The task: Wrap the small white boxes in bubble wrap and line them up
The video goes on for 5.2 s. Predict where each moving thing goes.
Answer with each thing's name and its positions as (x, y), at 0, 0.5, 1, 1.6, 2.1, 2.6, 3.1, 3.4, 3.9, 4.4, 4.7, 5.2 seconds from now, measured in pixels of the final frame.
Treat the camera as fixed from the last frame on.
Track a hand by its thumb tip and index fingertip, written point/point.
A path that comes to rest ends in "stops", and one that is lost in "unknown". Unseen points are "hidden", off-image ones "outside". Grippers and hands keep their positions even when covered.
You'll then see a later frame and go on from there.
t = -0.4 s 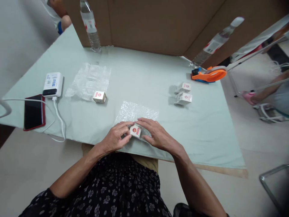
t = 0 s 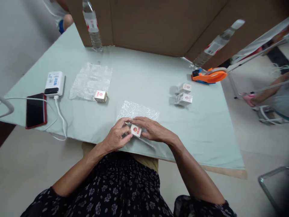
bubble wrap sheet: (138, 118) (136, 120) (137, 118) (139, 119) (138, 120) (136, 120) (136, 119) (142, 119) (144, 120) (144, 122) (143, 122) (140, 120)
left hand: (131, 134)/(131, 136) (130, 135)/(130, 137) (132, 130)/(131, 132) (134, 127)/(132, 131) (133, 127)/(130, 130) (118, 125)/(117, 122) (120, 126)/(118, 124) (130, 126)/(127, 127) (134, 130)/(136, 132) (136, 132)/(138, 131) (136, 131)/(138, 131) (135, 132)/(138, 133)
right hand: (141, 132)/(129, 123) (141, 126)/(133, 121) (147, 129)/(142, 121) (139, 127)/(139, 129) (143, 135)/(139, 131) (134, 133)/(131, 130) (135, 133)/(130, 128) (134, 133)/(131, 129) (144, 139)/(140, 136) (146, 132)/(155, 124) (147, 131)/(148, 125) (142, 129)/(143, 132)

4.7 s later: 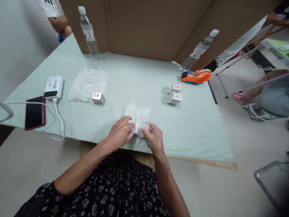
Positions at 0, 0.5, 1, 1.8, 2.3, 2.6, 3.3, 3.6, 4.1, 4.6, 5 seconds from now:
bubble wrap sheet: (138, 119) (134, 117) (134, 119) (134, 120) (134, 122) (135, 125) (131, 130) (132, 129) (132, 125) stops
left hand: (131, 128)/(134, 128) (131, 129)/(134, 130) (131, 131)/(135, 117) (132, 128)/(136, 118) (133, 130)/(139, 127) (132, 129)/(137, 126) (127, 128)/(131, 124) (128, 128)/(129, 128) (133, 125)/(133, 116) (131, 126)/(132, 112) (131, 125)/(132, 118)
right hand: (141, 128)/(143, 123) (136, 125)/(138, 129) (134, 133)/(129, 128) (136, 116)/(139, 116) (135, 112)/(138, 116) (135, 114)/(136, 119) (130, 139)/(130, 124) (134, 133)/(129, 123) (134, 123)/(131, 121) (133, 121)/(134, 117) (134, 116)/(133, 118)

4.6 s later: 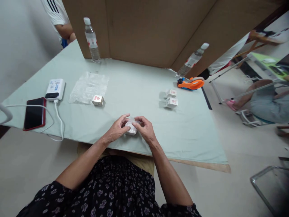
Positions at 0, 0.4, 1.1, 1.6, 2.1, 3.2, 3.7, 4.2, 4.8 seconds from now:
small white box with red logo: (131, 128) (131, 128) (129, 129) (130, 128) (140, 132) (161, 128) (175, 115) (176, 112) (173, 113)
bubble wrap sheet: (131, 126) (131, 127) (129, 128) (130, 127) (139, 131) (160, 127) (174, 115) (175, 112) (172, 113)
left hand: (131, 128)/(131, 115) (130, 127)/(132, 121) (128, 136)/(132, 122) (129, 132)/(132, 121) (138, 134)/(138, 127) (158, 130)/(154, 117) (147, 133)/(150, 123) (131, 120)/(133, 111) (87, 103)/(91, 101)
right hand: (132, 123)/(133, 120) (133, 119)/(133, 121) (133, 128)/(129, 129) (133, 132)/(129, 127) (139, 138)/(143, 123) (163, 130)/(166, 120) (176, 114)/(179, 110) (177, 114)/(177, 111) (102, 104)/(102, 96)

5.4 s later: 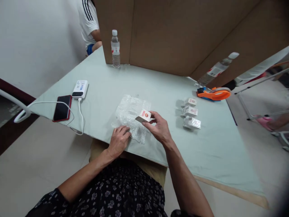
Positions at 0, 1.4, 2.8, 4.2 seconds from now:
small white box with red logo: (144, 116) (131, 121) (134, 128) (130, 127)
left hand: (128, 136)/(132, 135) (124, 133)/(127, 134) (131, 124)/(132, 127) (123, 123)/(121, 125)
right hand: (143, 121)/(145, 112) (132, 127)/(132, 117) (137, 126)/(138, 126) (129, 129)/(129, 127)

